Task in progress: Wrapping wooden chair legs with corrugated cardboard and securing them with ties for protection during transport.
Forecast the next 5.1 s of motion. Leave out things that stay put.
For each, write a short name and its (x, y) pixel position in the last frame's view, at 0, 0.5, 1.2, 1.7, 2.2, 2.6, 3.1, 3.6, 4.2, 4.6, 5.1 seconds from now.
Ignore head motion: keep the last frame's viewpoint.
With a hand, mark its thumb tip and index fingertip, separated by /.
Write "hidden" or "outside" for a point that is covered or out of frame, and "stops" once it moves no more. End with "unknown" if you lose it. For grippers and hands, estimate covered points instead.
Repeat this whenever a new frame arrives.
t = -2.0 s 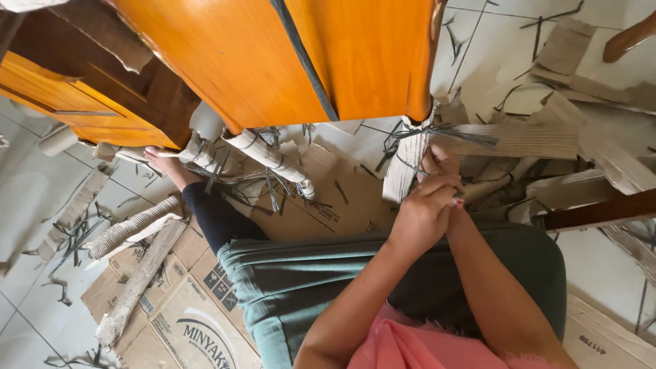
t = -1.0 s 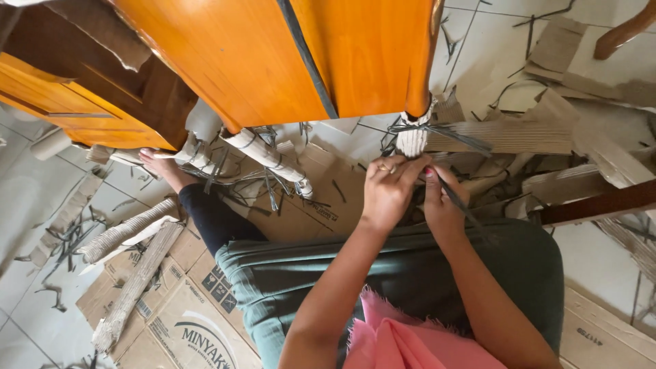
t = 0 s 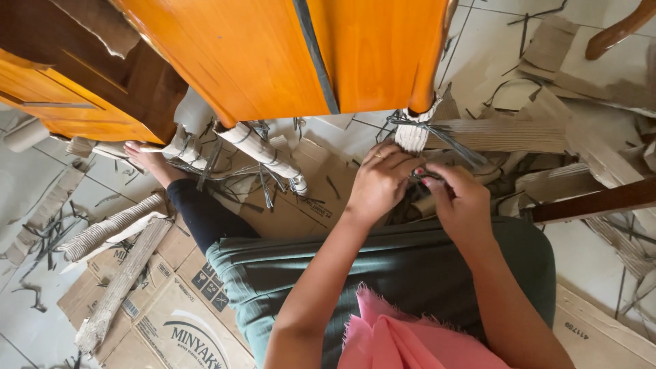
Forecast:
dark plastic tie strip: (418, 175) (403, 175) (406, 165) (403, 162) (405, 167) (405, 168) (410, 174) (409, 175) (383, 153) (390, 154) (390, 150)
left hand: (413, 167)/(421, 160) (398, 178)/(410, 175) (403, 175)/(401, 175) (389, 163)/(387, 168) (387, 141)/(386, 147) (387, 132)/(386, 137) (390, 152)/(392, 154) (397, 156)/(393, 154) (396, 162)/(392, 167) (392, 159)/(384, 147) (394, 166)/(376, 165)
right hand: (430, 176)/(427, 164) (411, 171)/(413, 163) (406, 172)/(417, 162) (405, 172)/(410, 168) (425, 186)/(420, 183) (427, 187)/(418, 182) (435, 200)/(423, 195) (434, 194)/(416, 191) (389, 168)/(387, 154) (399, 164)/(393, 163) (404, 161)/(395, 157)

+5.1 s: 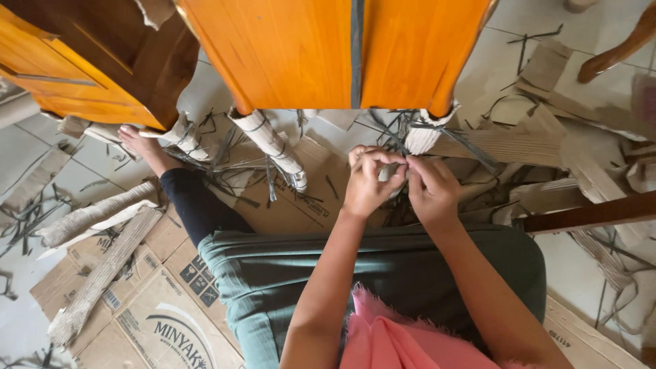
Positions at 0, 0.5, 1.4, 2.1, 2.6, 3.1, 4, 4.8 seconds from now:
dark plastic tie strip: (402, 150) (406, 148) (404, 153) (404, 165) (406, 160) stops
left hand: (404, 165)/(387, 163) (402, 162)/(385, 170) (398, 162)/(384, 157) (392, 164)/(379, 173) (404, 169)/(401, 166) (377, 151)/(385, 154) (383, 229)/(390, 227) (384, 234)/(392, 233)
right hand: (415, 162)/(407, 157) (409, 162)/(407, 160) (405, 168)/(410, 162) (415, 165)/(411, 163) (414, 163)/(412, 164) (424, 161)/(422, 164) (418, 213)/(416, 207) (425, 180)/(427, 181)

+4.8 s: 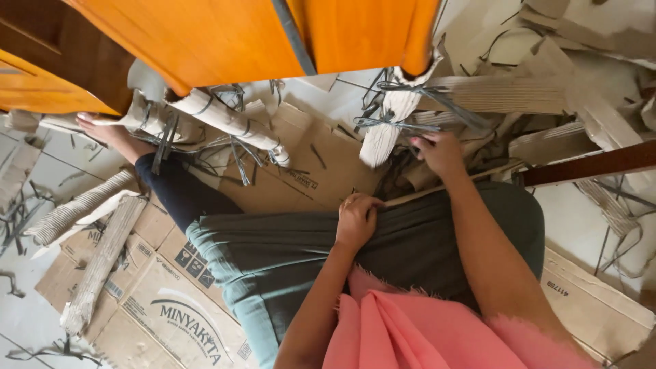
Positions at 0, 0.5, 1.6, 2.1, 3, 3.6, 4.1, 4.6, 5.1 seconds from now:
dark plastic tie strip: (414, 147) (422, 169) (348, 157) (355, 130) (358, 145) (359, 141) (361, 134) stops
left hand: (373, 207)/(381, 205) (420, 170)/(424, 160) (344, 161)/(347, 154) (347, 124)/(351, 121) (379, 148)/(371, 137) (368, 146)/(357, 141) (369, 132)/(362, 129) stops
right hand: (416, 142)/(418, 142) (439, 180)/(435, 194) (477, 127)/(472, 126) (406, 132)/(407, 131) (383, 168)/(384, 153) (379, 164)/(380, 154) (382, 152)/(388, 148) (397, 140)/(395, 136) (400, 129)/(396, 123)

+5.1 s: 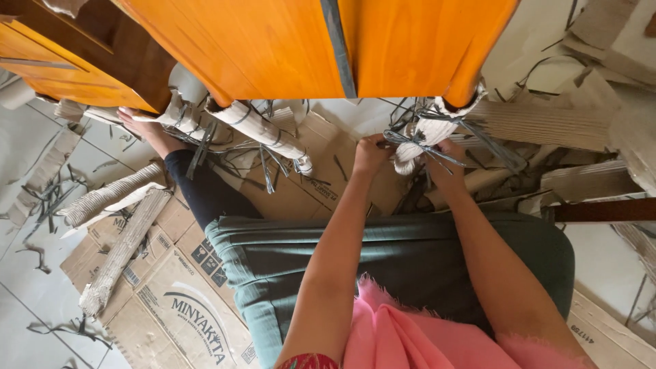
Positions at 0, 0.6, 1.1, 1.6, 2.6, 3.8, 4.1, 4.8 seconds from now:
dark plastic tie strip: (388, 147) (398, 161) (399, 163) (385, 159) (414, 171) (425, 175) (425, 174) (413, 166)
left hand: (396, 151)/(392, 141) (396, 153)/(395, 148) (398, 151)/(401, 157) (383, 165)/(381, 167) (411, 181)/(415, 177) (423, 177)/(427, 176) (407, 172)/(416, 167) (404, 173)/(413, 173)
right hand: (429, 147)/(425, 141) (402, 168)/(407, 154) (396, 159)/(403, 171) (397, 163)/(404, 166) (423, 176)/(419, 168) (432, 175)/(438, 172) (436, 178)/(441, 177) (409, 166)/(414, 162)

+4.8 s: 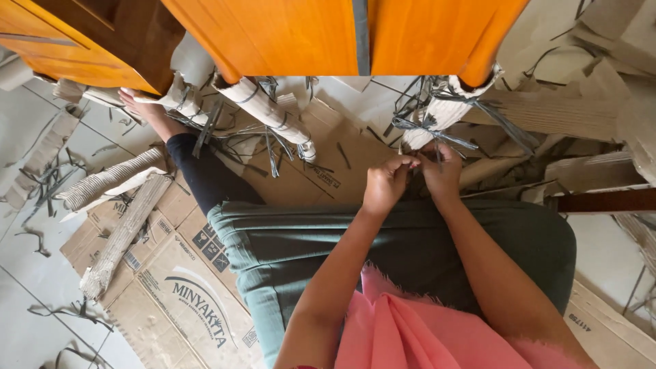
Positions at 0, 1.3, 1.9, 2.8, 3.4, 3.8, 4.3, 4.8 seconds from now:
dark plastic tie strip: (418, 155) (410, 161) (420, 163) (411, 156) (419, 155) (416, 161) (408, 161) (403, 156)
left hand: (409, 161)/(418, 162) (407, 173)/(418, 176) (409, 170)/(420, 172) (381, 147)/(382, 144) (400, 152)/(398, 153) (405, 155)/(405, 156) (404, 158)/(411, 161) (406, 160)/(405, 162)
right hand: (413, 155)/(418, 151) (409, 164)/(412, 162) (427, 163)/(419, 168) (441, 145)/(436, 147) (447, 150)/(441, 154) (428, 165)/(427, 165) (405, 171)/(405, 165) (408, 161)/(407, 154)

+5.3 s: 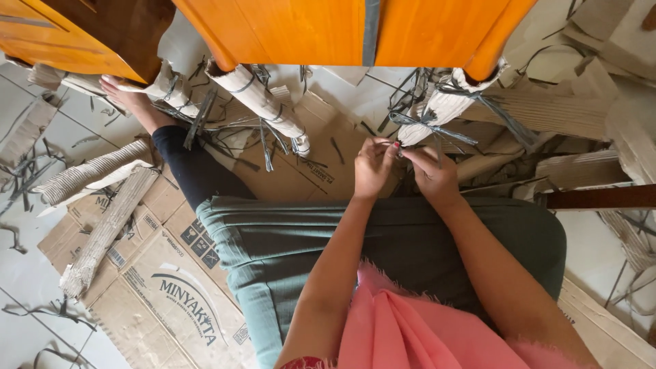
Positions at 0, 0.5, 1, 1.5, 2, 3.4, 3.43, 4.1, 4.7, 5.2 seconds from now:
short dark tie scrap: hidden hidden hidden hidden hidden (438, 165) (437, 165) (471, 177) (430, 165) hidden
left hand: (399, 145)/(394, 144) (397, 162)/(384, 132) (398, 155)/(376, 138) (394, 153)/(375, 144) (392, 153)/(376, 149) (429, 166)/(431, 160) (427, 167)/(431, 161) (466, 186)/(470, 183) (393, 167)/(402, 171) (389, 169)/(395, 164)
right hand: (415, 151)/(401, 150) (417, 151)/(404, 152) (408, 154)/(405, 153) (413, 152)/(410, 150) (434, 145)/(436, 144) (450, 168)/(449, 169) (450, 167)/(448, 165) (484, 137)/(477, 136) (450, 159)/(449, 153) (465, 154)/(474, 149)

